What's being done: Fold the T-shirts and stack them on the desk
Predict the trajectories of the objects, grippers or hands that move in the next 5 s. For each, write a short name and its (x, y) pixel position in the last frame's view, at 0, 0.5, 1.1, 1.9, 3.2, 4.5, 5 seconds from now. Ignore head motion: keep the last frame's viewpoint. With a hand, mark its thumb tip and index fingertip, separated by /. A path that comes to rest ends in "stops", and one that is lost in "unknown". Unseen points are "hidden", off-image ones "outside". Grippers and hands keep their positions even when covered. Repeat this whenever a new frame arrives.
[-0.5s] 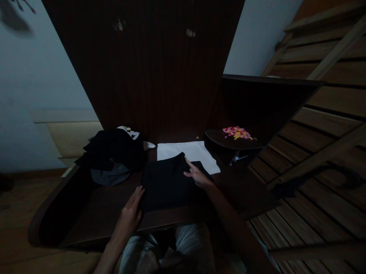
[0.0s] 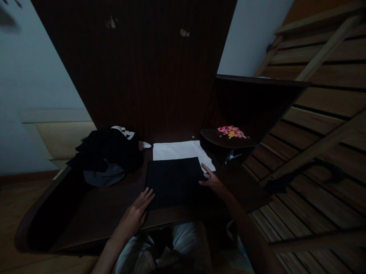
plain black T-shirt: (176, 183) (177, 181) (178, 182) (180, 159) (181, 159) (178, 160) (177, 160)
left hand: (142, 209)/(156, 195) (149, 212)/(161, 199) (152, 180)/(147, 173) (157, 160)/(156, 146) (176, 155)/(175, 149) (162, 145)/(158, 145) (158, 148)/(154, 145)
right hand: (199, 181)/(200, 165) (204, 179)/(205, 169) (199, 178)/(201, 174) (202, 155)/(201, 149) (177, 152)/(175, 148) (193, 152)/(196, 147) (188, 153)/(189, 147)

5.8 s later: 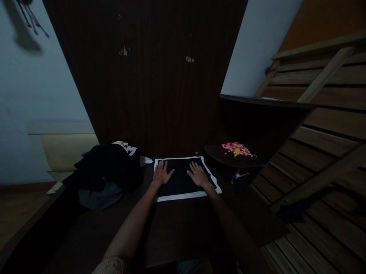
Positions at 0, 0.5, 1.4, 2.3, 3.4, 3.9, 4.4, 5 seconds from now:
black T-shirt with LIFE print and yellow graphic: (106, 166) (106, 166) (111, 167) (144, 166) (168, 178) (177, 181) (170, 176) (154, 180)
left hand: (174, 170)/(167, 162) (173, 178)/(168, 170) (113, 157)/(110, 154) (141, 186)/(145, 174) (161, 194)/(159, 176) (146, 186)/(153, 181) (125, 162)/(128, 168) (135, 158)/(144, 160)
right hand: (187, 171)/(190, 165) (179, 181)/(180, 172) (169, 178)/(168, 180) (184, 158)/(182, 156) (179, 160)/(176, 161) (201, 142)/(200, 147) (202, 150)/(205, 156) (161, 176)/(157, 175)

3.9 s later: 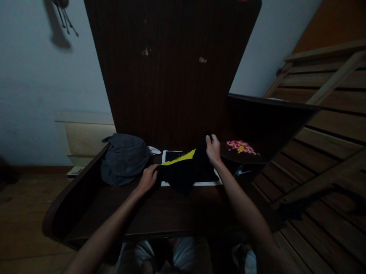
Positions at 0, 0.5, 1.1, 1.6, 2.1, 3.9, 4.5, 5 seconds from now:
black T-shirt with LIFE print and yellow graphic: (183, 170) (177, 165) (162, 167) (178, 163) (183, 170) (179, 150) (178, 179) (177, 178)
left hand: (156, 171)/(162, 168) (140, 148)/(142, 154) (149, 146)/(156, 148) (171, 170)/(165, 151) (168, 151)/(169, 147) unknown
right hand: (208, 135)/(206, 140) (207, 144)/(210, 149) (170, 164)/(165, 162) (187, 142)/(187, 147) (199, 142)/(195, 141) (234, 123)/(231, 130) (202, 152)/(201, 154) (200, 155)/(201, 155)

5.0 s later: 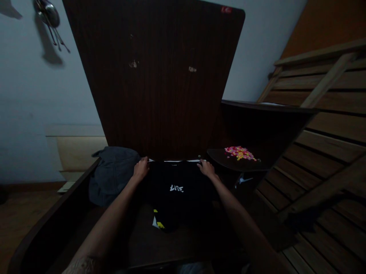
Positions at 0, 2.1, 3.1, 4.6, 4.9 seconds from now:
black T-shirt with LIFE print and yellow graphic: (175, 190) (177, 191) (180, 204) (176, 211) (174, 209)
left hand: (148, 164)/(149, 162) (158, 192)/(146, 179) (149, 219)/(151, 194) (122, 176)/(122, 172) (118, 163)/(121, 160)

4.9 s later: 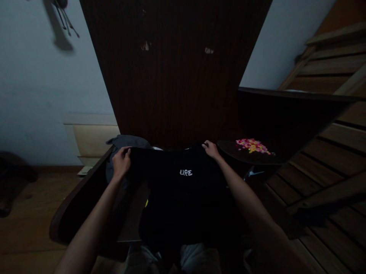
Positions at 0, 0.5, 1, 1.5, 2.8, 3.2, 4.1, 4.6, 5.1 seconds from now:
black T-shirt with LIFE print and yellow graphic: (183, 195) (183, 194) (183, 197) (183, 198) (186, 198) (185, 198) (186, 206) (185, 203) (185, 202)
left hand: (130, 150)/(133, 148) (140, 147)/(140, 149) (163, 150)/(164, 151) (158, 177)/(160, 169) (159, 172)/(155, 166) (155, 190)/(150, 184) (150, 212)/(151, 192) (161, 181)/(157, 173) (177, 183)/(174, 173)
right hand: (203, 146)/(202, 146) (184, 153)/(182, 151) unknown

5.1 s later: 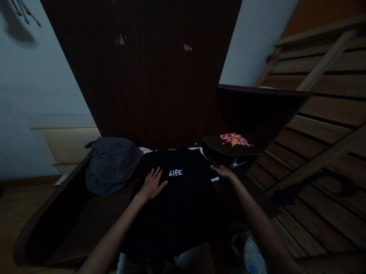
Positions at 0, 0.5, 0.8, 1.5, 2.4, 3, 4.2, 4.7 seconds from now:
left hand: (166, 183)/(163, 172) (183, 179)/(183, 170) (202, 185)/(202, 173) (199, 168)/(195, 163) (164, 164)/(165, 160) (161, 165)/(156, 159) (147, 154)/(147, 154) (149, 158)/(148, 158)
right hand: (210, 166)/(214, 172) (212, 159)/(213, 162) (208, 141)/(209, 145) (205, 166)/(202, 164) (214, 172)/(209, 174) (192, 169)/(191, 162) (192, 171)/(190, 170) (188, 170)/(191, 164)

